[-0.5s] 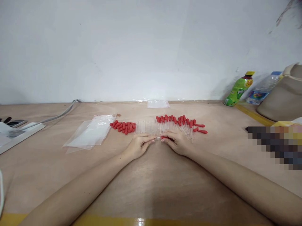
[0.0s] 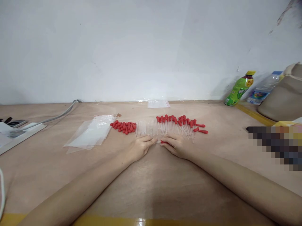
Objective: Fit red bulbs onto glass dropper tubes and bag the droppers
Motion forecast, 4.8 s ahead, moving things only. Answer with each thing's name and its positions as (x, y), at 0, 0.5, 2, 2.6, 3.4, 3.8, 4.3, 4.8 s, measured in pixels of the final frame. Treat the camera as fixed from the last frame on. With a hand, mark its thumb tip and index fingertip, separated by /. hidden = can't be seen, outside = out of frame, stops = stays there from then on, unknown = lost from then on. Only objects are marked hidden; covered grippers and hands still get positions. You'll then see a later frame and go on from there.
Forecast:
red rubber bulb: (164, 142) (168, 139) (188, 111) (184, 116) stops
clear glass dropper tube: (157, 142) (157, 140) (187, 121) hidden hidden hidden hidden hidden
red rubber bulb: hidden hidden hidden hidden hidden hidden (197, 120) (192, 117)
clear glass dropper tube: hidden hidden hidden hidden (173, 132) (153, 133) (146, 127) (149, 129)
left hand: (153, 143)/(159, 140) (153, 141)/(155, 140) (156, 143)/(159, 138) (156, 144)/(159, 141) (157, 144)/(159, 143) (155, 133)/(158, 136) (149, 130)/(152, 131) (150, 132)/(152, 130)
right hand: (164, 144)/(160, 143) (166, 141)/(163, 140) (184, 114)/(185, 113) (180, 126)/(180, 127) (175, 129)/(178, 133) (155, 140)/(157, 143) (195, 128)/(196, 126) (188, 120)/(188, 119)

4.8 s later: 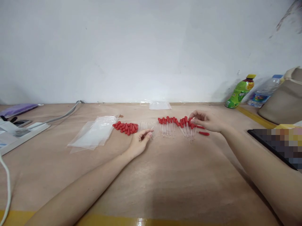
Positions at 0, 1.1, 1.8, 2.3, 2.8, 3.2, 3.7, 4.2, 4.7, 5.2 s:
red rubber bulb: (193, 119) (167, 138) (167, 141) (169, 140) (168, 142) (171, 130) (180, 113) (183, 119) hidden hidden
clear glass dropper tube: (151, 131) (159, 139) (159, 141) (160, 141) (159, 143) (161, 137) (181, 123) hidden hidden hidden
clear glass dropper tube: hidden hidden hidden hidden hidden hidden hidden hidden (172, 126) (154, 135)
left hand: (152, 133)/(154, 131) (156, 141)/(161, 138) (157, 144)/(161, 140) (156, 143)/(158, 142) (157, 144)/(160, 144) (158, 142)/(161, 137) (158, 144)/(161, 137) (159, 144)/(162, 139) (159, 144)/(163, 140) (155, 134)/(157, 136)
right hand: (190, 122)/(189, 121) (165, 140)/(162, 138) (168, 143)/(163, 141) (168, 143)/(165, 143) (165, 145)/(164, 145) (168, 133)/(166, 127) (180, 115)/(177, 113) (173, 126)/(175, 127) (175, 130)/(178, 133) (154, 141)/(156, 145)

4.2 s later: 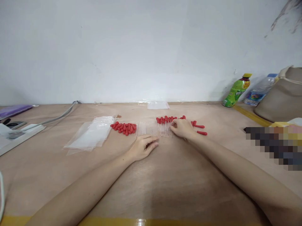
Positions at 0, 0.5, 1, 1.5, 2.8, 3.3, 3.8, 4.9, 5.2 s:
red rubber bulb: (200, 126) (200, 126) (200, 126) (202, 123) (166, 138) (167, 142) (169, 140) (170, 141) (181, 111)
clear glass dropper tube: hidden (170, 126) (153, 135) (148, 128) (157, 139) (159, 142) (159, 142) (159, 142) (175, 122)
left hand: (157, 144)/(161, 139) (157, 144)/(161, 140) (153, 134)/(156, 136) (147, 133)/(150, 130) (154, 141)/(159, 137) (154, 144)/(159, 141) (155, 144)/(157, 140) (156, 145)/(159, 142) (156, 143)/(157, 133)
right hand: (172, 125)/(173, 127) (173, 129)/(176, 133) (152, 141)/(155, 144) (199, 127)/(200, 125) (166, 140)/(161, 138) (166, 144)/(162, 143) (166, 143)/(164, 141) (165, 144)/(163, 143) (177, 114)/(177, 112)

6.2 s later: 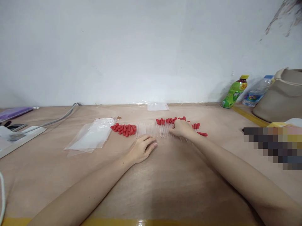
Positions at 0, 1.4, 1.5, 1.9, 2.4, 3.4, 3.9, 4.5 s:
red rubber bulb: (203, 134) (201, 133) (197, 133) (173, 132) (164, 137) (165, 143) stops
clear glass dropper tube: hidden (148, 130) (149, 130) (154, 135) (156, 138) (157, 143) stops
left hand: (156, 144)/(158, 142) (150, 133)/(153, 133) (150, 134)/(153, 132) (153, 138)/(156, 136) (155, 141)/(158, 139) (155, 145)/(158, 143) stops
right hand: (173, 130)/(175, 132) (198, 133)/(204, 130) unknown

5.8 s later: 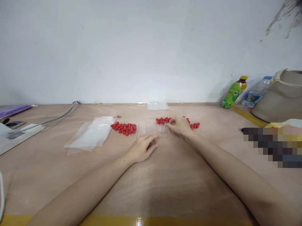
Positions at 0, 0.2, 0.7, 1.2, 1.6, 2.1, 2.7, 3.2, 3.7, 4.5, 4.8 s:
red rubber bulb: hidden hidden hidden hidden hidden hidden hidden (157, 146) (156, 138) (158, 148) (155, 145)
clear glass dropper tube: hidden hidden hidden hidden hidden (166, 132) (166, 133) (167, 134) (164, 139) (165, 146) (164, 145)
left hand: (157, 146)/(161, 136) (157, 146)/(161, 137) (157, 145)/(160, 141) (157, 146)/(159, 142) (150, 137)/(150, 135) (137, 128)/(136, 127) (136, 125)/(136, 126) (156, 150)/(158, 148) (155, 140)/(159, 138) (159, 148)/(161, 149) (159, 146)/(161, 146)
right hand: (169, 123)/(170, 125) (169, 126)/(169, 127) (172, 126)/(171, 128) (170, 128)/(172, 130) (178, 121)/(182, 126) (173, 136)/(169, 134) (173, 136)/(170, 136) (173, 136)/(169, 136) (171, 142)/(167, 141) (169, 146)/(165, 146) (170, 146)/(167, 147)

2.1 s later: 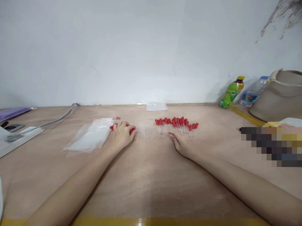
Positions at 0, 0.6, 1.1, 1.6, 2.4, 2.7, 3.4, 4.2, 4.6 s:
red rubber bulb: hidden hidden (156, 147) (155, 139) (157, 149) (155, 145) (152, 146) (152, 146) (176, 116)
clear glass dropper tube: (165, 133) (165, 134) (166, 135) (163, 139) (164, 147) (163, 146) (163, 145) (161, 146) (181, 123)
left hand: (136, 130)/(135, 128) (135, 126)/(135, 127) (156, 151)/(157, 149) (154, 141)/(158, 139) (158, 149)/(161, 150) (159, 147)/(160, 147) (158, 148)/(158, 147) (158, 149)/(158, 146) (156, 148)/(157, 139)
right hand: (172, 137)/(168, 134) (172, 137)/(169, 137) (172, 137)/(168, 137) (170, 142)/(166, 142) (169, 146)/(164, 147) (169, 147)/(166, 147) (168, 146)/(166, 148) (163, 146)/(166, 151) (179, 123)/(183, 129)

